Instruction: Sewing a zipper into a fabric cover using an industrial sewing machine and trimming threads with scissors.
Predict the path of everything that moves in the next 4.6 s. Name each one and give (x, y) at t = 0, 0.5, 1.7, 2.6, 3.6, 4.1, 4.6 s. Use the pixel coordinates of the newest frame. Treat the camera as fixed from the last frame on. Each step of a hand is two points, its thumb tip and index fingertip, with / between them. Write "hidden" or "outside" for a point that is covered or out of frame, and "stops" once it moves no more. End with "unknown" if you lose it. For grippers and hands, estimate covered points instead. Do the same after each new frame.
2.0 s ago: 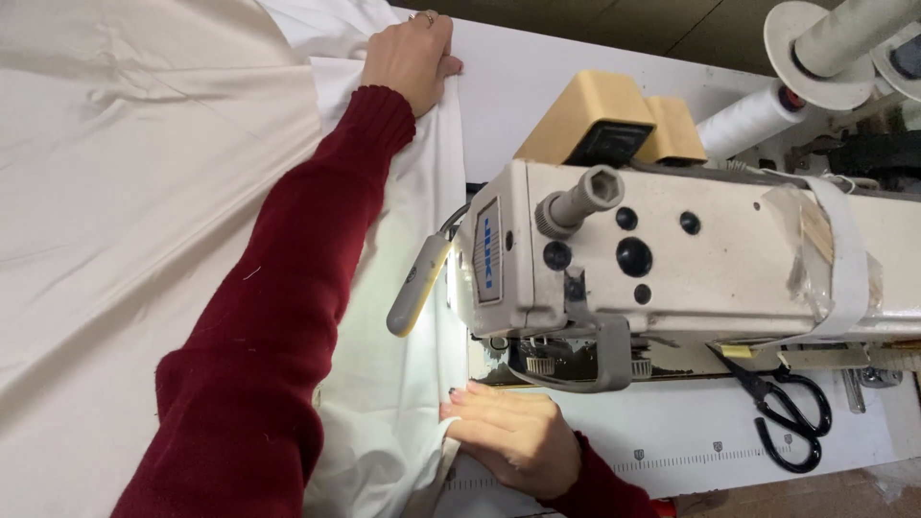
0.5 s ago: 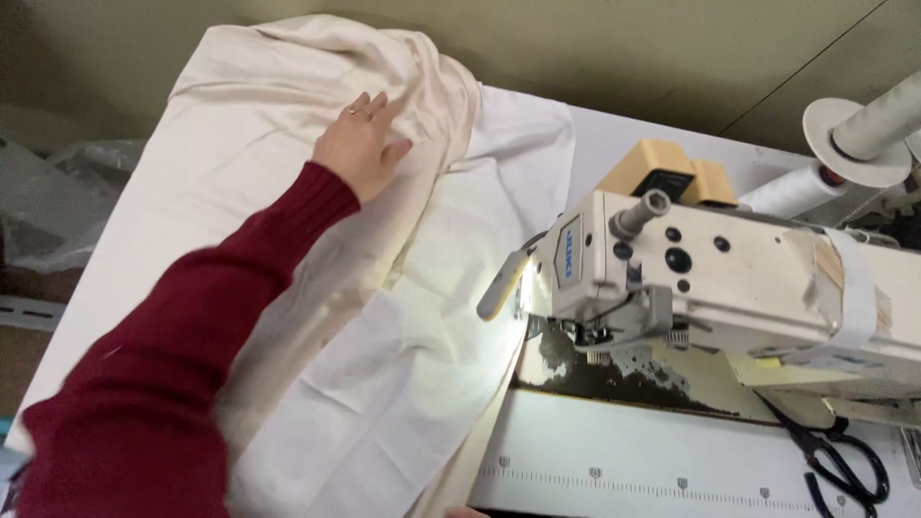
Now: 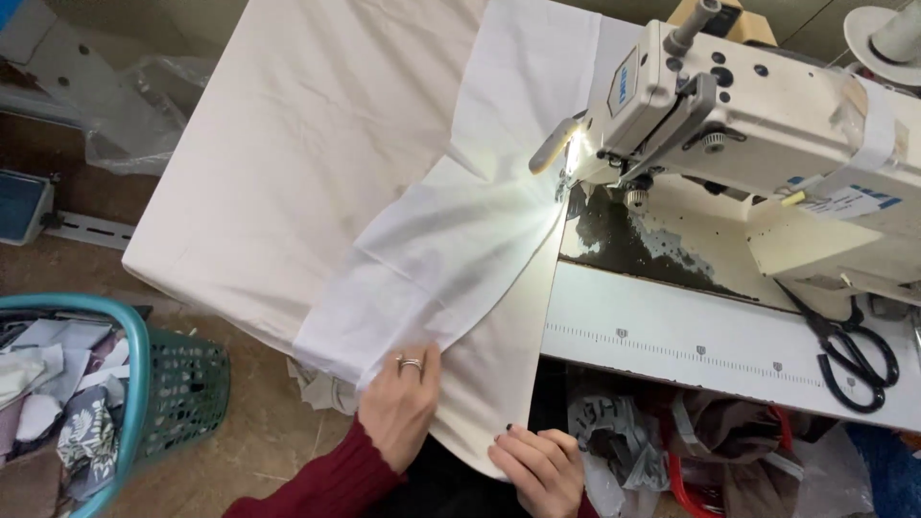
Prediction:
cream fabric cover: (331, 180) (300, 201) (315, 148) (375, 90) (356, 94) (369, 151) (312, 199)
white fabric strip: (453, 237) (483, 263) (488, 251) (498, 219) (493, 151) (487, 185) (475, 238)
left hand: (410, 359)/(427, 343) (488, 444)/(506, 433) (558, 183)/(546, 153) (582, 80)/(565, 68) unknown
right hand: (507, 453)/(491, 450) (486, 456)/(495, 452) (516, 470)/(497, 448) (539, 313)/(536, 310) (562, 234)/(553, 238) (461, 386)/(448, 383) (491, 440)/(478, 436)

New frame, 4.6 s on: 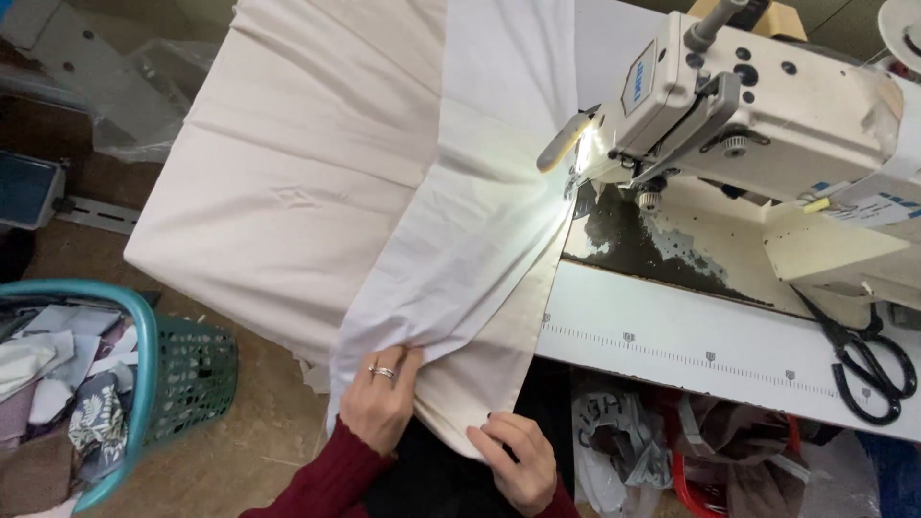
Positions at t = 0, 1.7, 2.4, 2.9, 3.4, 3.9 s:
cream fabric cover: (309, 187) (334, 131) (372, 88) (366, 71) (329, 117) (331, 83)
white fabric strip: (475, 230) (504, 235) (512, 213) (516, 191) (508, 125) (514, 163)
left hand: (403, 353)/(417, 348) (559, 138)/(567, 136) (593, 56)/(577, 43) (582, 9)/outside (200, 65)/(194, 85) (452, 120)/(454, 78)
right hand: (486, 434)/(473, 430) (532, 419)/(509, 401) (568, 281)/(544, 285) (577, 231)/(565, 224) (564, 251)/(558, 260) unknown

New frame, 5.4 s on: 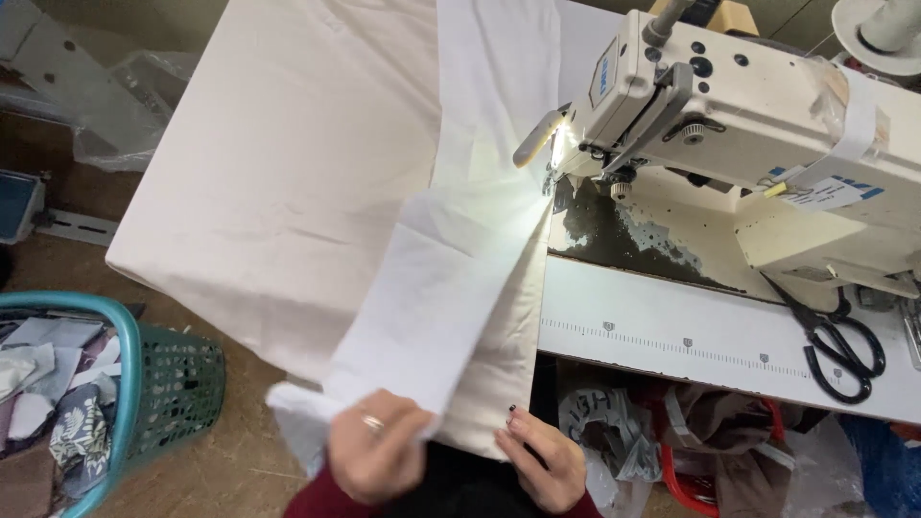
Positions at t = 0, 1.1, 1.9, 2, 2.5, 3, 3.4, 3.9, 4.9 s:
cream fabric cover: (295, 180) (298, 138) (332, 100) (337, 94) (351, 73) (320, 125) (327, 66) (313, 176) (310, 186)
white fabric strip: (460, 245) (476, 252) (487, 228) (488, 223) (504, 178) (494, 145) (482, 196) (480, 196) (492, 206)
left hand: (398, 421)/(420, 410) (534, 164)/(529, 141) (570, 77)/(552, 68) (570, 60)/(556, 51) (569, 8)/(568, 3) (165, 87)/(168, 103) (438, 46)/(443, 16) (363, 336)/(386, 307) (351, 352)/(338, 356)
right hand: (505, 437)/(502, 432) (519, 469)/(502, 434) (538, 312)/(521, 308) (541, 285)/(526, 287) (543, 214)/(541, 198) (544, 227)/(527, 228) (460, 381)/(434, 365) (413, 418)/(418, 423) (470, 368)/(447, 353)

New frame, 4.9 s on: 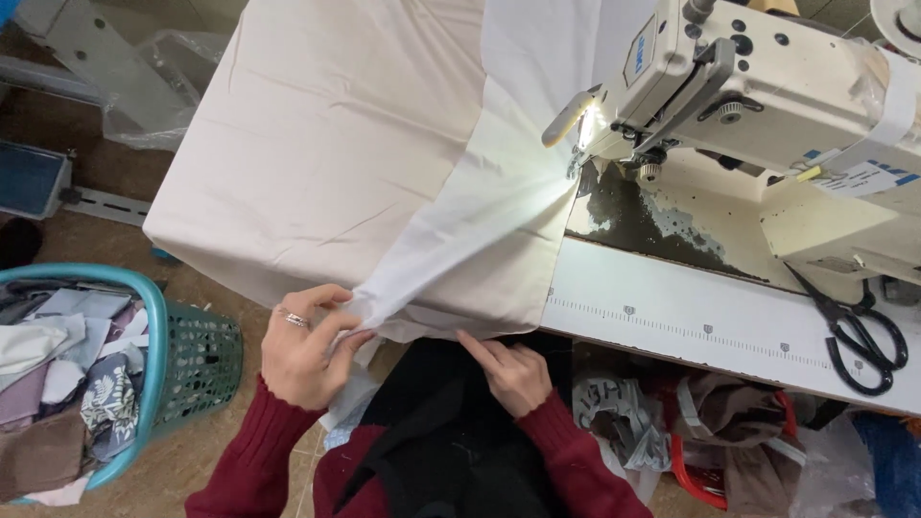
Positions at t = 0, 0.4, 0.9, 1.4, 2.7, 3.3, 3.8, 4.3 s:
cream fabric cover: (331, 165) (320, 166) (324, 165) (325, 146) (351, 85) (381, 52) (342, 111) (325, 110)
white fabric strip: (511, 187) (499, 193) (503, 226) (503, 216) (510, 200) (524, 163) (527, 118) (511, 160)
left hand: (370, 327)/(358, 330) (427, 358)/(425, 348) (508, 421)/(496, 416) (508, 345)/(514, 338) (598, 74)/(584, 60) outside (202, 79)/(200, 95) (454, 121)/(450, 96)
right hand: (483, 349)/(462, 333) (494, 374)/(482, 364) (509, 419)/(507, 423) (519, 431)/(513, 425) (555, 299)/(541, 299) (577, 197)/(566, 189) (568, 219)/(551, 224) (467, 334)/(462, 335)

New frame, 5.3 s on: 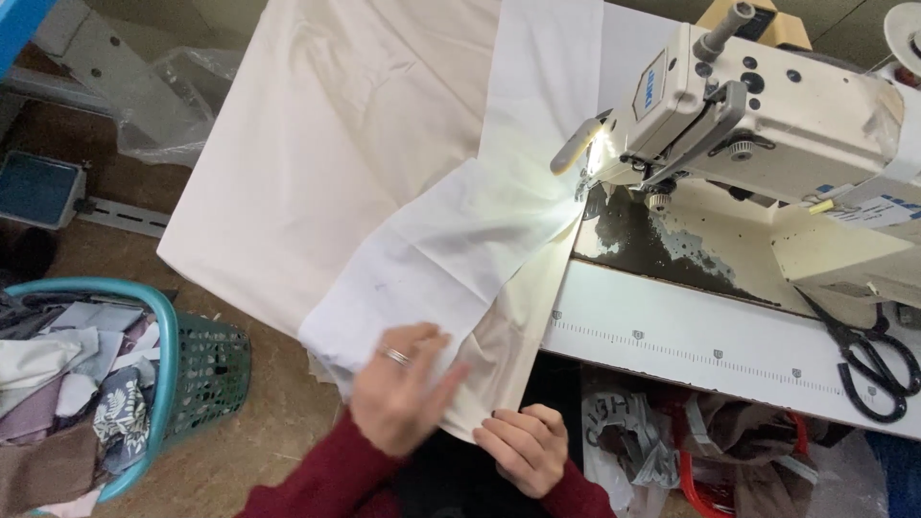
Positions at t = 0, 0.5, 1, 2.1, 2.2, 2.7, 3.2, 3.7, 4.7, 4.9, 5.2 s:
cream fabric cover: (338, 165) (332, 189) (333, 192) (373, 120) (379, 118) (394, 99) (393, 86) (370, 118) (352, 132) (351, 145) (345, 165)
white fabric strip: (475, 230) (506, 234) (514, 247) (518, 239) (520, 236) (521, 223) (528, 204) (533, 164) (477, 204) (486, 209) (506, 217)
left hand: (456, 347)/(434, 321) (437, 399)/(466, 384) (531, 442)/(535, 427) (560, 156)/(573, 146) (562, 135)/(571, 139) (595, 79)/(585, 71) (593, 23)/(588, 16) (442, 319)/(427, 312) (366, 196)/(359, 167) (435, 298)/(421, 257) (470, 385)/(450, 377)
right hand: (489, 438)/(479, 432) (549, 438)/(529, 434) (523, 444)/(524, 452) (564, 397)/(535, 399) (559, 386)/(539, 389) (571, 290)/(559, 290) (585, 227)/(578, 229) (570, 228)/(569, 226) (477, 266)/(480, 271) (442, 385)/(434, 374) (543, 438)/(526, 426)

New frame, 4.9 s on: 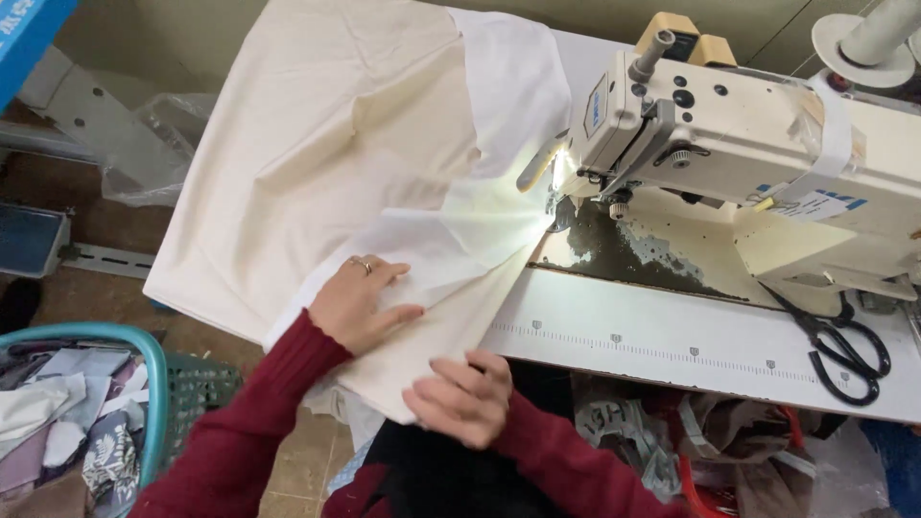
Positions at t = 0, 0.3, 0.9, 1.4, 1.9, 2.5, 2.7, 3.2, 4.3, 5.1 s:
cream fabric cover: (324, 180) (322, 198) (324, 216) (318, 213) (314, 210) (323, 202) (327, 194) (342, 178) (388, 108) (336, 193)
white fabric strip: (460, 230) (478, 241) (481, 273) (484, 268) (478, 270) (481, 264) (481, 291) (484, 291) (491, 228) (467, 237)
left hand: (417, 318)/(401, 280) (454, 400)/(435, 394) (495, 445)/(489, 463) (484, 417)/(466, 418) (499, 431)/(498, 426) (521, 321)/(524, 323) (529, 200)/(539, 180) (544, 162)/(555, 156) (560, 42)/(556, 44) (180, 39)/(178, 58)
right hand: (424, 401)/(416, 391) (527, 447)/(511, 437) (514, 448)/(517, 453) (496, 447)/(506, 448) (502, 448)/(511, 450) (513, 444)/(516, 445) (526, 450)/(517, 451) (523, 405)/(517, 407) (558, 219)/(555, 214) unknown

